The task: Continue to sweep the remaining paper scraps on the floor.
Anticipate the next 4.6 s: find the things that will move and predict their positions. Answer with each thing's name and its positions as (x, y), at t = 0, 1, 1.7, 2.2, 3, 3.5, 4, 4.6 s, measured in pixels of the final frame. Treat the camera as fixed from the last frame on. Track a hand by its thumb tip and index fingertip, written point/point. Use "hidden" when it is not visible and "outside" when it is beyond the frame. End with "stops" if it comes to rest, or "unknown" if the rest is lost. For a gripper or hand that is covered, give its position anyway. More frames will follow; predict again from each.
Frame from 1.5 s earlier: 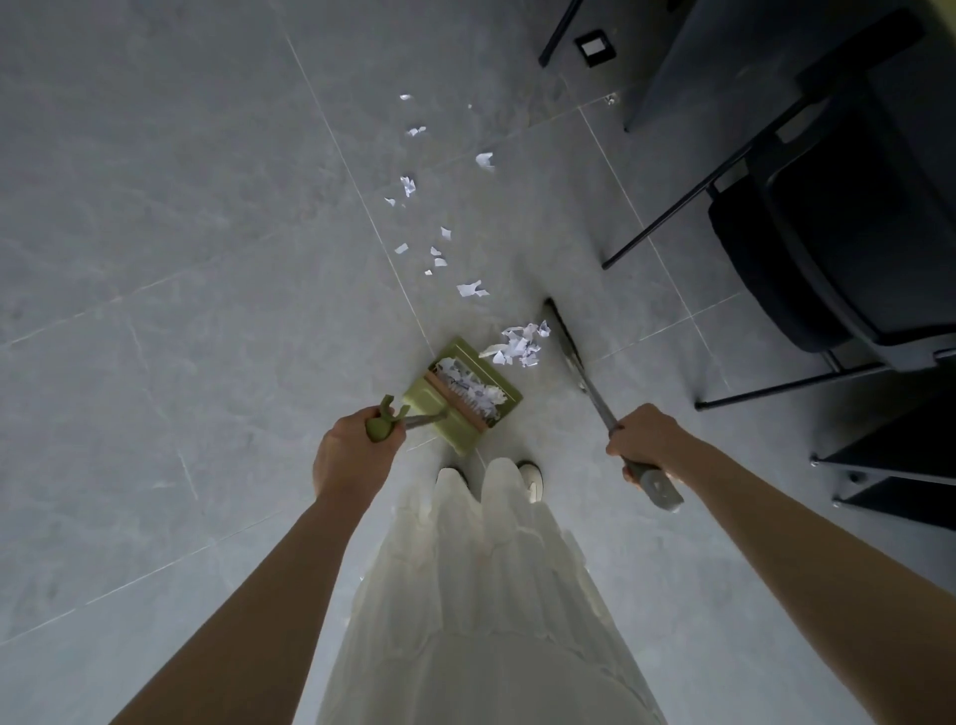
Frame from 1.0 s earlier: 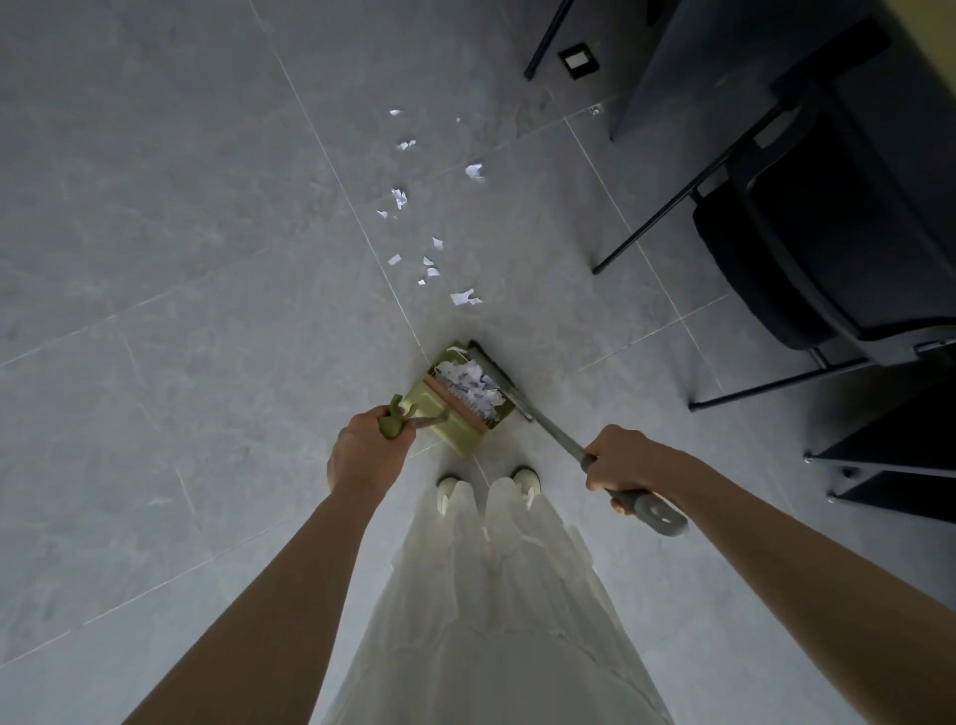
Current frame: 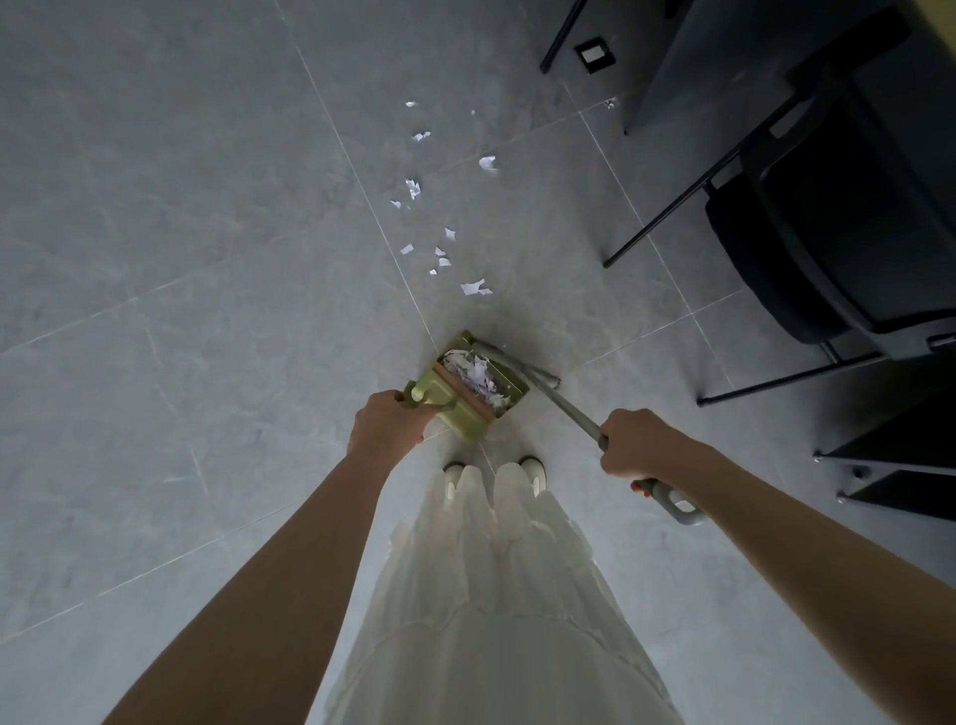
green long-handled dustpan: (469, 389) (461, 393) (422, 349) (356, 297) (298, 159) (210, 77) (135, 38) (169, 14)
grey broom: (560, 401) (556, 418) (567, 377) (548, 348) (448, 240) (355, 122) (309, 120) (343, 117)
small heap of white paper scraps: (478, 375) (474, 382) (429, 331) (358, 281) (297, 136) (208, 55) (128, 11) outside
loose bunch of torn white paper scraps: (442, 245) (442, 245) (442, 245) (442, 245) (442, 245) (375, 161) (365, 137) (365, 137)
left hand: (435, 405)/(423, 414) (413, 403)/(407, 425) (364, 370)/(368, 390) (301, 331)/(309, 348) (235, 203)/(243, 213) (153, 133)/(161, 141) (86, 90)/(93, 92) (113, 53)/(126, 62)
right hand: (616, 454)/(614, 456) (634, 482)/(629, 482) (638, 460)/(632, 456) (579, 389)/(583, 394) (467, 238)/(467, 217) (384, 143)/(385, 133) (348, 148)/(351, 151) (406, 118)/(415, 131)

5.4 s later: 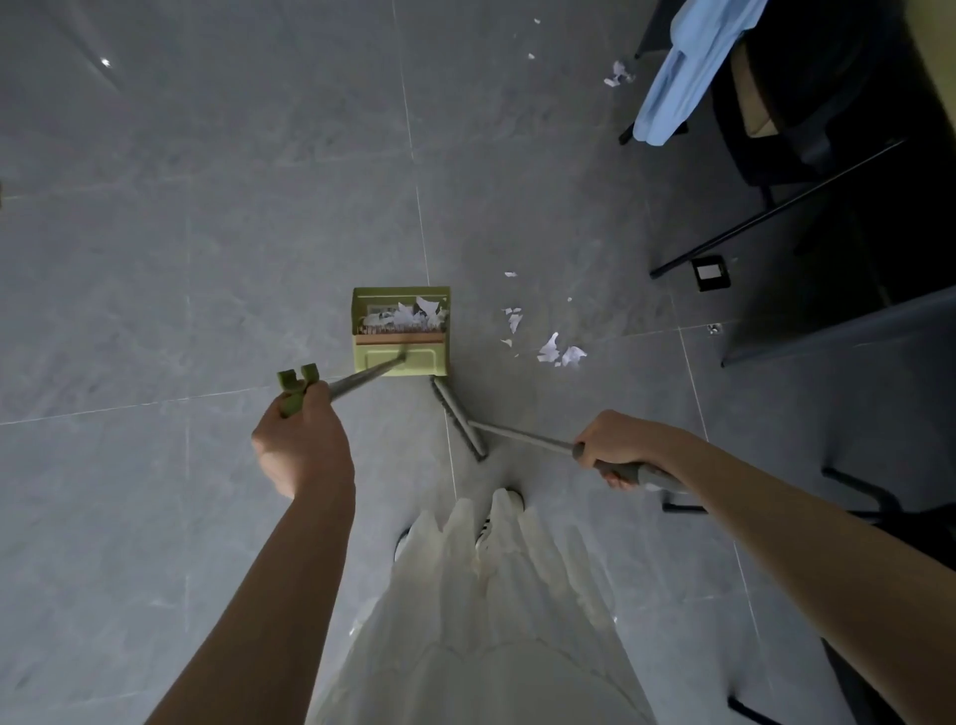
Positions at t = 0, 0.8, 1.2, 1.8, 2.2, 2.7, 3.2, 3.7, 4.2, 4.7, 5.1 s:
green long-handled dustpan: (400, 335) (483, 262) (471, 182) (409, 73) (434, 59) (502, 51) (510, 38) (473, 6) outside outside outside
grey broom: (511, 433) (624, 344) (644, 317) (517, 212) (607, 213) (654, 257) (617, 192) (575, 187) (471, 115) (487, 42) (499, 20)
small heap of white paper scraps: (406, 317) (489, 246) (478, 166) (416, 61) (443, 46) (512, 37) (519, 25) outside outside outside outside
loose bunch of torn white paper scraps: (550, 345) (563, 309) (551, 279) (507, 202) (526, 268) (526, 268) (526, 268) (526, 268) (526, 268) (536, 210) (575, 149)
left hand: (320, 385)/(330, 396) (396, 290)/(404, 305) (387, 194)/(395, 207) (344, 83)/(349, 94) (366, 60)/(371, 75) (416, 48)/(418, 62) (429, 36)/(433, 48) outside/(402, 14) outside outside outside
right hand: (592, 464)/(594, 473) (663, 388)/(667, 399) (660, 349)/(656, 353) (527, 236)/(525, 223) (607, 247)/(605, 237) (657, 287)/(657, 277) (643, 229)/(647, 226) (573, 210)/(570, 206) (459, 121)/(456, 104) (487, 49)/(488, 36) (492, 45)/(493, 22)

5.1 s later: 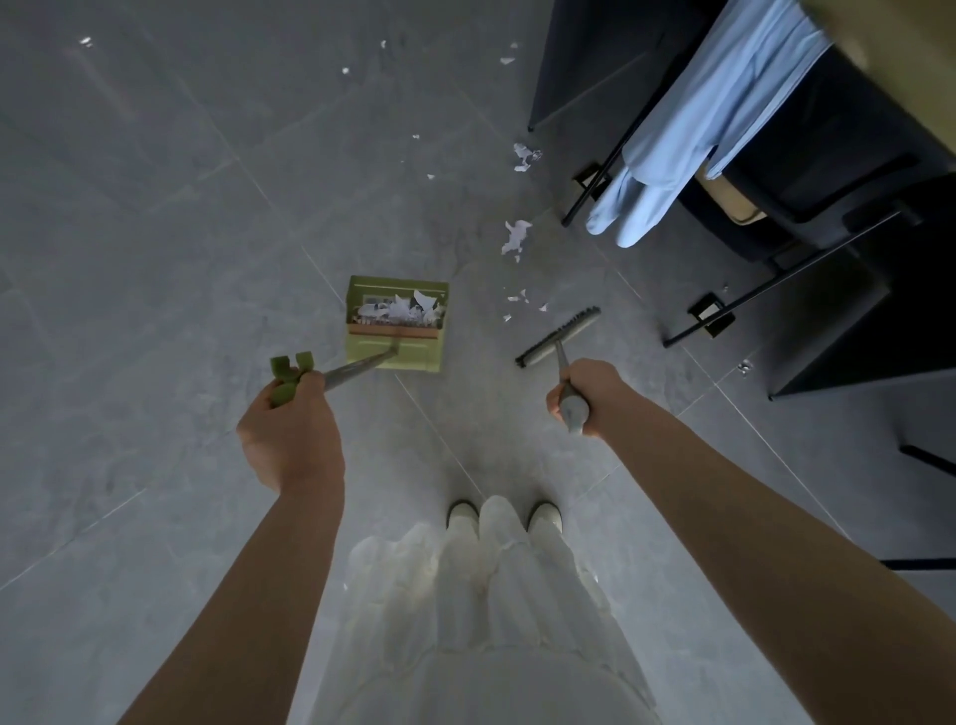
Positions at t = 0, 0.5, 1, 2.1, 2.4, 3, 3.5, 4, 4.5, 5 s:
green long-handled dustpan: (396, 326) (417, 241) (405, 121) outside outside outside outside outside outside outside
grey broom: (563, 360) (552, 326) (529, 249) (494, 116) (453, 95) outside outside outside outside outside
small heap of white paper scraps: (400, 309) (421, 224) (406, 103) outside outside outside outside outside outside outside
loose bunch of torn white paper scraps: (517, 244) (517, 244) (517, 244) (517, 244) (497, 193) (414, 103) (404, 97) (404, 97) (379, 63) (407, 120)
left hand: (312, 370)/(322, 385) (333, 280)/(341, 292) (325, 170)/(335, 178) (217, 10)/(223, 22) outside outside outside outside outside outside
right hand: (566, 387)/(564, 373) (545, 342)/(553, 325) (514, 244)/(511, 237) (489, 129)/(485, 123) (456, 102)/(450, 88) outside outside outside outside outside

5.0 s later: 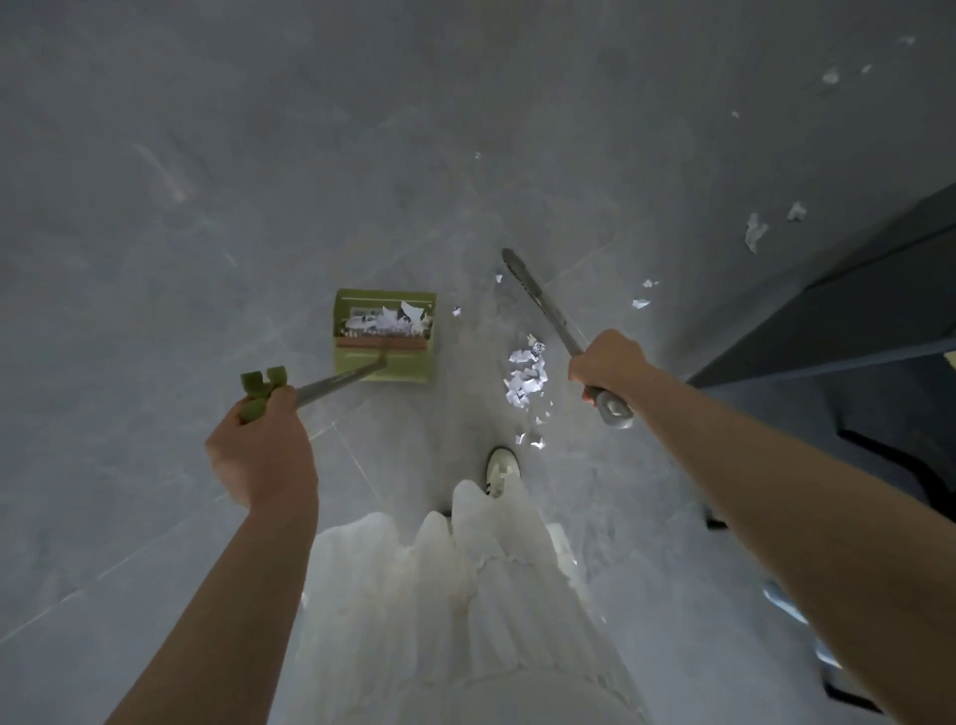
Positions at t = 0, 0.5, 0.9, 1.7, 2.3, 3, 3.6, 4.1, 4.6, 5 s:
green long-handled dustpan: (384, 338) (391, 250) (406, 222) (527, 210) (529, 173) (436, 65) (403, 62) (444, 102) (512, 168) (555, 201)
grey broom: (562, 329) (523, 282) (556, 291) (747, 252) (685, 256) (556, 84) (517, 98) (566, 202) (632, 301) (737, 278)
small heap of white paper scraps: (388, 321) (393, 232) (410, 204) (532, 195) (536, 157) (443, 51) (409, 51) (451, 88) (521, 153) (564, 185)
loose bunch of torn white paper scraps: (526, 377) (526, 377) (526, 377) (526, 377) (526, 377) (526, 377) (526, 377) (526, 377) (546, 342) (557, 347)
left hand: (284, 385)/(291, 402) (302, 297)/(309, 311) (327, 260)/(333, 274) (429, 242)/(434, 250) (435, 179)/(438, 203) (345, 73)/(348, 89) (314, 73)/(314, 83) (351, 103)/(355, 121) (423, 156)/(421, 187) (460, 192)/(457, 223)
right hand: (577, 367)/(584, 375) (582, 318)/(579, 320) (626, 315)/(627, 309) (762, 286)/(763, 298) (707, 287)/(714, 286) (581, 115)/(579, 120) (547, 143)/(550, 140) (625, 251)/(628, 252) (713, 334)/(704, 337) (770, 322)/(771, 334)

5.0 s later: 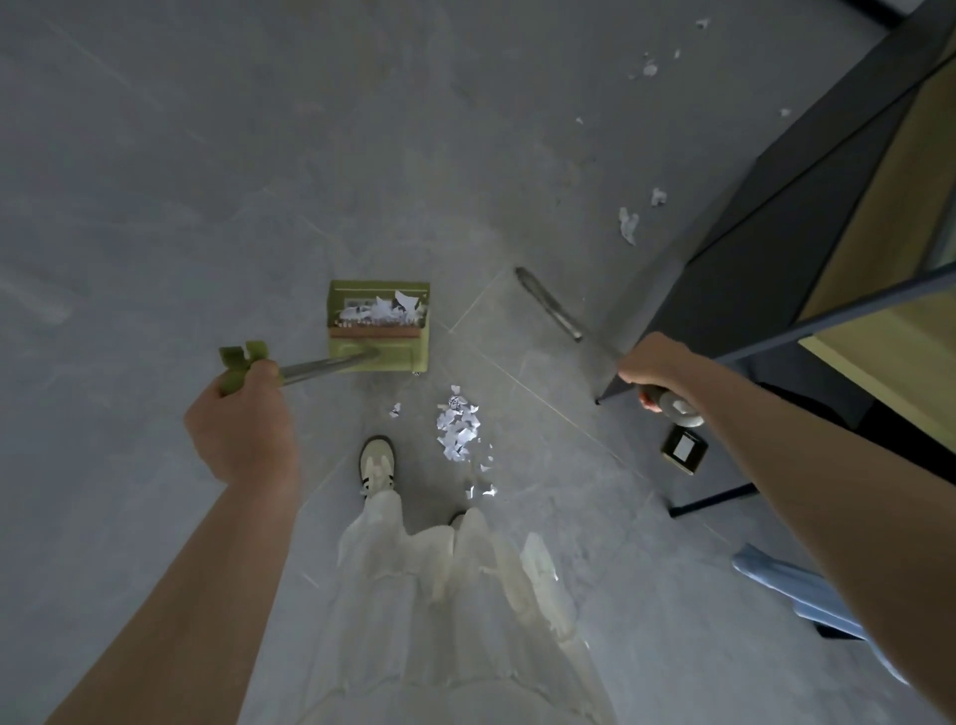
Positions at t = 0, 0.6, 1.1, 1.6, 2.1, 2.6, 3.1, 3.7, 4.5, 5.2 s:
green long-handled dustpan: (378, 329) (384, 324) (332, 370) (267, 434) (289, 516) (320, 549) (330, 588) (318, 602) (333, 568) (317, 575)
grey broom: (592, 338) (616, 337) (516, 416) (441, 462) (480, 511) (527, 525) (492, 572) (515, 598) (403, 595) (437, 596)
small heap of white paper scraps: (382, 311) (396, 308) (332, 356) (255, 434) (279, 525) (318, 564) (330, 606) (319, 622) (322, 584) (322, 584)
loose bunch of torn white paper scraps: (457, 426) (457, 426) (457, 426) (436, 457) (442, 517) (446, 534) (423, 549) (412, 555) (360, 550) (340, 567)
left hand: (264, 359)/(274, 389) (268, 376)/(268, 403) (209, 415)/(217, 439) (127, 494)/(134, 522) (131, 580)/(138, 602) (149, 617)/(137, 652) (189, 586)/(172, 615) (201, 588)/(180, 618) (239, 570)/(220, 606) (216, 581)/(208, 581)
right hand: (634, 374)/(637, 388) (635, 368)/(637, 381) (571, 471)/(568, 466) (517, 518)/(506, 493) (596, 575)/(571, 547) (570, 594)/(573, 580) (542, 635)/(551, 631) (535, 673)/(533, 683) (428, 681)/(427, 685) (464, 686)/(467, 679)

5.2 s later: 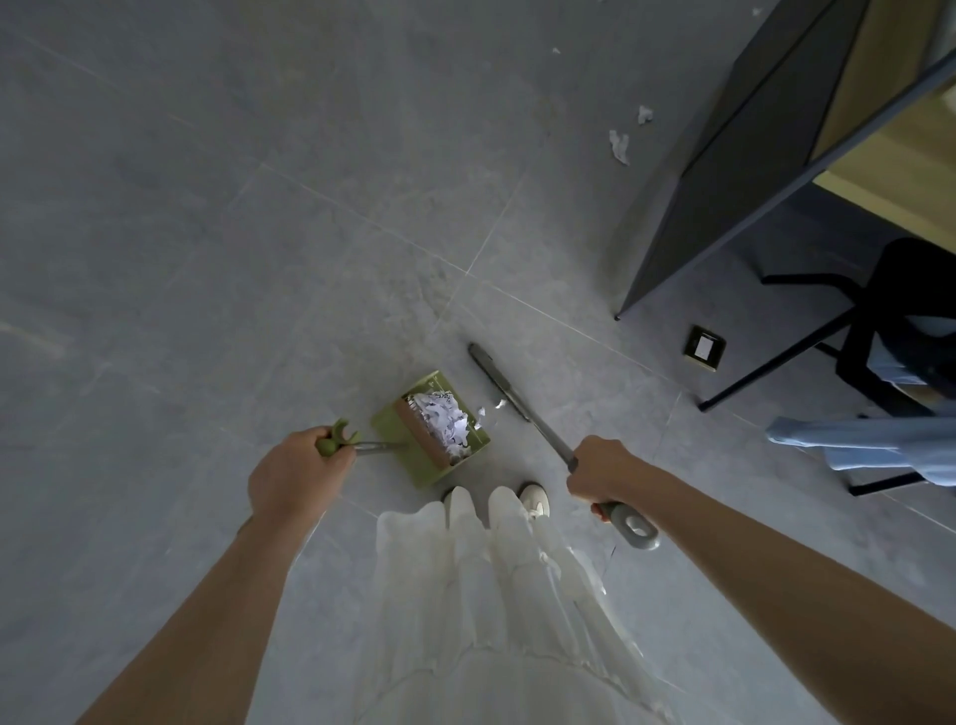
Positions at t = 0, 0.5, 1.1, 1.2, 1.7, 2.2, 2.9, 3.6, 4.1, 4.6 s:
green long-handled dustpan: (430, 429) (428, 440) (423, 381) (421, 370) (397, 351) (353, 266) (440, 105) outside outside outside
grey broom: (539, 425) (499, 452) (515, 382) (520, 371) (533, 367) (497, 365) (559, 175) (640, 64) (633, 29) outside
small heap of white paper scraps: (441, 423) (442, 427) (431, 362) (427, 353) (401, 328) (357, 232) (460, 46) outside outside outside
loose bunch of torn white paper scraps: (448, 420) (448, 425) (435, 359) (431, 350) (406, 328) (359, 239) (448, 71) outside outside outside
left hand: (350, 438)/(339, 445) (349, 434)/(342, 462) (340, 385)/(344, 412) (342, 378)/(344, 400) (300, 355)/(307, 381) (261, 277)/(269, 301) (358, 117)/(363, 146) outside/(437, 1) outside outside
right hand: (578, 485)/(578, 483) (543, 508)/(540, 509) (579, 448)/(572, 440) (583, 439)/(575, 430) (583, 429)/(583, 425) (560, 404)/(559, 411) (618, 186)/(622, 195) (697, 84)/(694, 99) (700, 37)/(688, 53) outside

